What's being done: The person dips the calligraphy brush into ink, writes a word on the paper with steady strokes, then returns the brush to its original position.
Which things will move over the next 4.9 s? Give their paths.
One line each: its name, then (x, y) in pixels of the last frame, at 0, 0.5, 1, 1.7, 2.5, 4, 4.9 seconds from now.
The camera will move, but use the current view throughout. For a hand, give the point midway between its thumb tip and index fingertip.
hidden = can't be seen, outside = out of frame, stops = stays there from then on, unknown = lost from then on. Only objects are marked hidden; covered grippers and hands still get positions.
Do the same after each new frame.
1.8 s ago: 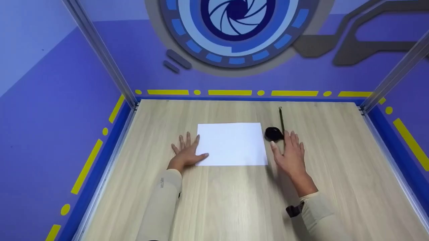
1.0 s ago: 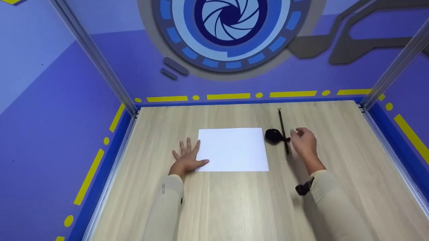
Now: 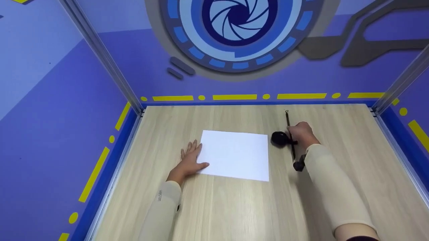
black calligraphy brush: (290, 135) (290, 135) (291, 134) (300, 124) (313, 114) (313, 128) (302, 127)
right hand: (292, 134) (293, 137) (294, 138) (301, 124) (311, 119) (306, 133) (299, 131)

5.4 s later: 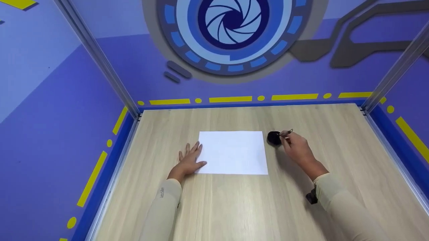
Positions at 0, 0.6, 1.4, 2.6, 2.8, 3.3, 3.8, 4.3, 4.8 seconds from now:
black calligraphy brush: (284, 133) (297, 123) (305, 124) (309, 120) (311, 120) (310, 121) (309, 120) (313, 121) (310, 122)
right hand: (283, 139) (292, 130) (301, 128) (305, 124) (308, 124) (305, 124) (305, 125) (309, 124) (305, 125)

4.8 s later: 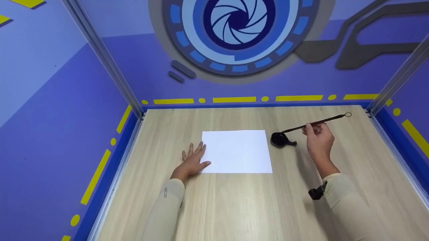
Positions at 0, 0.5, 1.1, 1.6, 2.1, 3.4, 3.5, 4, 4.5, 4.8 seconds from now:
black calligraphy brush: (314, 123) (297, 123) (269, 125) (249, 121) (233, 120) (224, 128) (224, 128) (220, 129) (216, 129) (216, 129)
right hand: (309, 127) (293, 127) (266, 129) (247, 126) (231, 124) (223, 133) (222, 133) (219, 134) (215, 135) (215, 135)

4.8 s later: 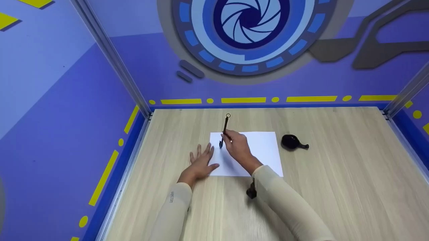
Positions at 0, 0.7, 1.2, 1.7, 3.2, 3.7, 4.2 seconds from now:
black calligraphy brush: (225, 131) (225, 134) (226, 138) (230, 137) stops
right hand: (224, 137) (224, 141) (225, 143) (229, 141) stops

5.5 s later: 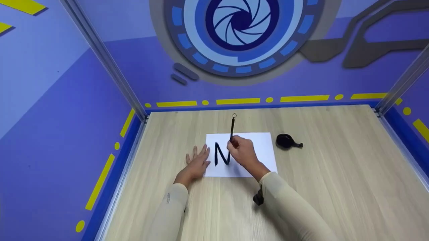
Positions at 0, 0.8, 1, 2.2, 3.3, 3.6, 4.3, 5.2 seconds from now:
black calligraphy brush: (231, 139) (234, 139) (234, 139) (232, 135) (232, 139) (238, 132) (244, 134) (244, 136)
right hand: (230, 146) (232, 144) (232, 143) (232, 139) (231, 143) (235, 138) (242, 139) (242, 141)

